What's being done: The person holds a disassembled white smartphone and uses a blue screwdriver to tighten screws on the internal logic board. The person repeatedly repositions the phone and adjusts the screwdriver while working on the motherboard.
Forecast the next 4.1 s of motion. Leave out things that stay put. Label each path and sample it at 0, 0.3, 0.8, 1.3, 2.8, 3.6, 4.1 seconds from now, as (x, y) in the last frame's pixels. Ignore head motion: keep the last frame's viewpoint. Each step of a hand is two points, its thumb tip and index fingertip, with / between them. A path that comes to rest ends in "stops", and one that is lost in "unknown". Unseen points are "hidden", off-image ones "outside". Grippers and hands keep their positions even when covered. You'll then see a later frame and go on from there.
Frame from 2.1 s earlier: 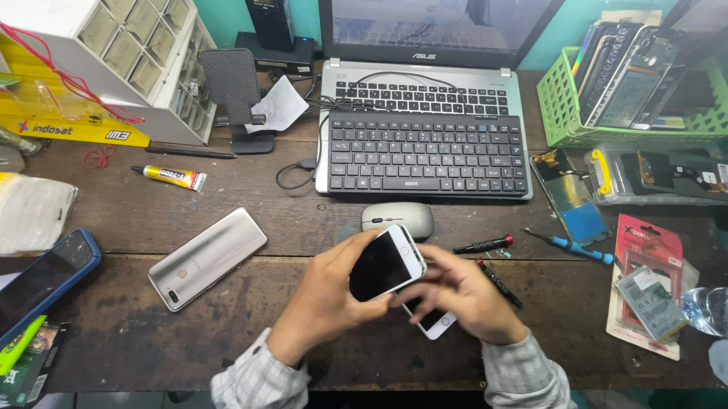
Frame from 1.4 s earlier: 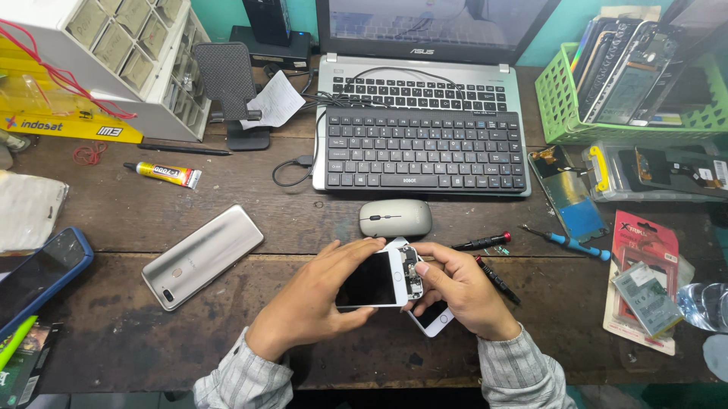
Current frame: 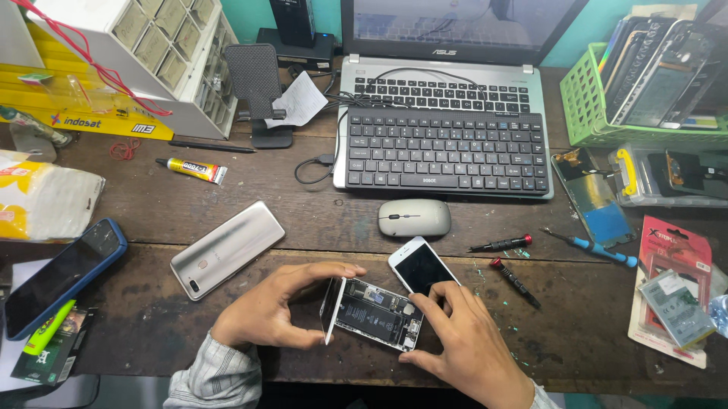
opened phone body with battery and logic board: (378, 314) (374, 311) (374, 311) (373, 311) (394, 302) (383, 301) (379, 300)
intact white smartphone: (423, 270) (423, 270) (437, 280) (442, 267) (452, 254) stops
left hand: (334, 340)/(355, 274) (330, 341)/(345, 274) (328, 341)/(343, 275) (329, 343)/(338, 275) (347, 336)/(343, 274) (349, 344)/(352, 271) (350, 344)/(353, 271)
right hand: (403, 361)/(413, 297) (405, 351)/(414, 288) (454, 325)/(458, 274) (397, 350)/(410, 293) (465, 286)/(467, 259) (406, 323)/(411, 299) (392, 330)/(400, 300)

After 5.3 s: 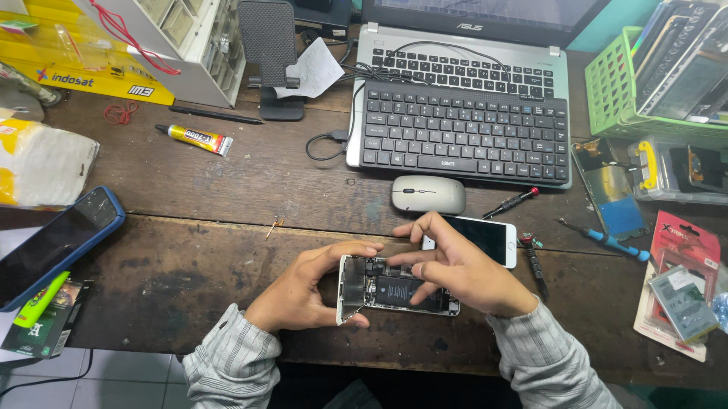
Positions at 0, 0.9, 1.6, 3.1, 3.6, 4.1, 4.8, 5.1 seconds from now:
opened phone body with battery and logic board: (407, 289) (396, 286) (389, 286) (409, 288) (411, 286) (397, 286) stops
right hand: (418, 269)/(415, 247) (403, 320)/(412, 295) (391, 323)/(396, 303) (419, 322)/(432, 285) (434, 304)/(441, 266) (410, 303)/(418, 277) (437, 275)/(427, 258) (436, 272)/(426, 258)

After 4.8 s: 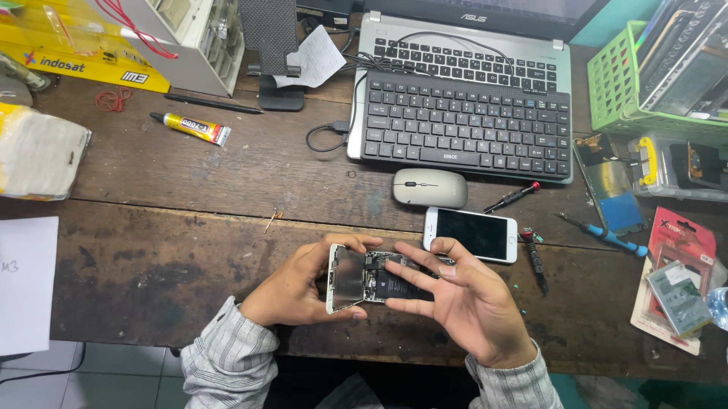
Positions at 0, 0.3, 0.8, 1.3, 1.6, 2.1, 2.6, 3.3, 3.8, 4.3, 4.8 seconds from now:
opened phone body with battery and logic board: (400, 281) (403, 281) (405, 280) (409, 280) (409, 279) (405, 279) (402, 280) (411, 281) (384, 292) (384, 292) (417, 280)
white phone screen panel: (346, 278) (347, 279) (345, 274) (346, 267) (349, 263) (346, 264) (341, 267) (330, 263) (367, 252) (349, 218) (353, 219)
left hand: (365, 321)/(364, 253) (366, 320)/(365, 252) (367, 319)/(363, 252) (365, 307)/(373, 243) (363, 306)/(370, 242) (362, 306)/(363, 243) (360, 308)/(358, 249) (341, 300)/(327, 237) (348, 274)/(338, 208) (323, 216)/(311, 197) (324, 217)/(318, 194)
right hand: (442, 268)/(431, 251) (440, 265)/(431, 250) (419, 298)/(423, 266) (413, 305)/(417, 263) (428, 292)/(428, 252) (421, 285)/(420, 253) (432, 267)/(426, 243) (435, 291)/(433, 261) (399, 276)/(403, 261) (448, 299)/(461, 260) (436, 315)/(460, 262)

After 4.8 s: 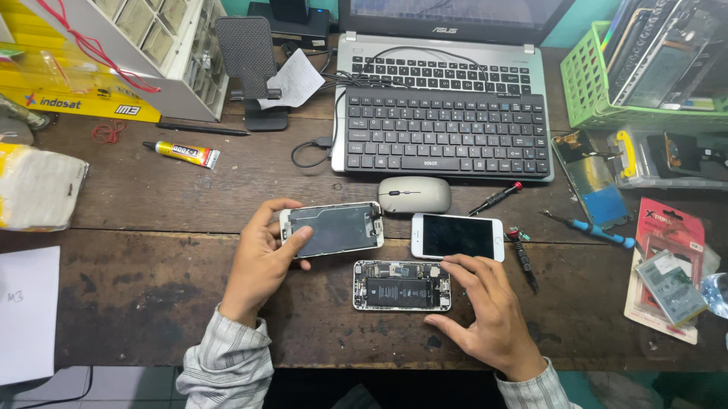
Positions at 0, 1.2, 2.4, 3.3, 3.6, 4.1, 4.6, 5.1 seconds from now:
opened phone body with battery and logic board: (402, 285) (423, 294) (402, 249) (403, 276) (400, 273) (393, 261) stops
white phone screen panel: (331, 229) (343, 247) (336, 244) stops
left hand: (310, 230)/(303, 208) (339, 279)/(304, 240) (399, 263)/(402, 246) (407, 311)/(393, 251) (406, 308)/(393, 247) (400, 286)/(383, 238) stops
right hand: (425, 319)/(443, 264) (438, 331)/(450, 269) (430, 306)/(456, 239) (461, 279)/(452, 274) (506, 254)/(506, 245) (472, 285)/(487, 259) (488, 304)/(491, 265) (508, 316)/(483, 272)

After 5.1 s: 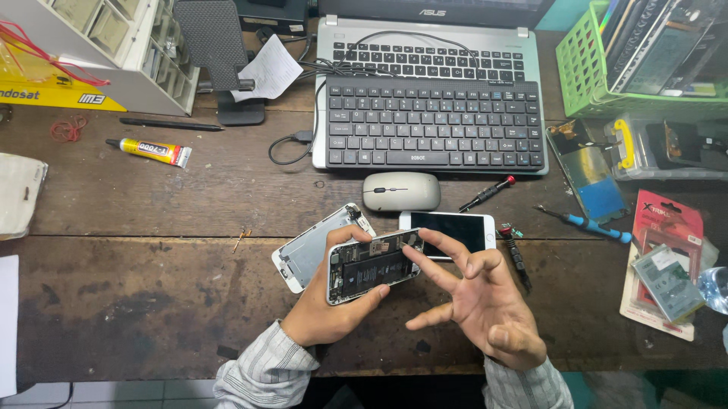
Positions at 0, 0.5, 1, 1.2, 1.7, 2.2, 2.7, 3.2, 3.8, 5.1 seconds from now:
opened phone body with battery and logic board: (374, 266) (377, 269) (377, 272) (375, 271) (376, 277) (377, 279) (371, 283) (372, 289) (370, 287) (385, 291)
black screwdriver with red cap: (516, 257) (516, 257) (516, 257) (516, 257) (516, 257) (516, 257) (516, 257) (516, 257) (516, 257) (513, 202)
left hand: (385, 290)/(369, 241) (386, 291)/(376, 249) (386, 301)/(372, 245) (386, 300)/(369, 243) (386, 307)/(374, 247) (381, 305)/(386, 246) (372, 266)/(369, 243) (375, 272)/(377, 253) (372, 278)/(391, 265) (379, 289)/(381, 237)
right hand: (494, 331)/(468, 280) (507, 315)/(470, 278) (447, 282)/(456, 269) (402, 292)/(418, 263) (404, 301)/(414, 280) (427, 293)/(438, 260) (406, 315)/(401, 311) (404, 320)/(400, 319) (406, 318)/(400, 317) (524, 209)/(543, 155)

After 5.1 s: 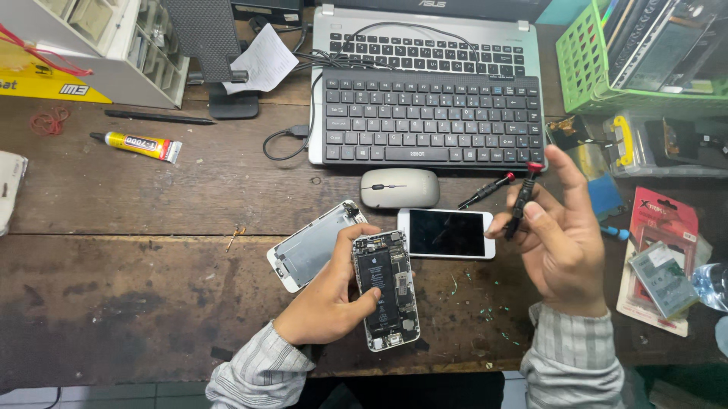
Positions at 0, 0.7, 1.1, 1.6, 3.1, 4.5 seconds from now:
black screwdriver with red cap: (522, 201) (552, 201) (520, 218) (503, 215) stops
blue screwdriver: (614, 232) (614, 232) (614, 232) (614, 232) (478, 234) (452, 242)
right hand: (528, 207)/(547, 151) (553, 208)/(578, 178) (530, 211)/(540, 194) (526, 213)/(522, 198) (506, 230)/(527, 225) (469, 250)/(479, 230)

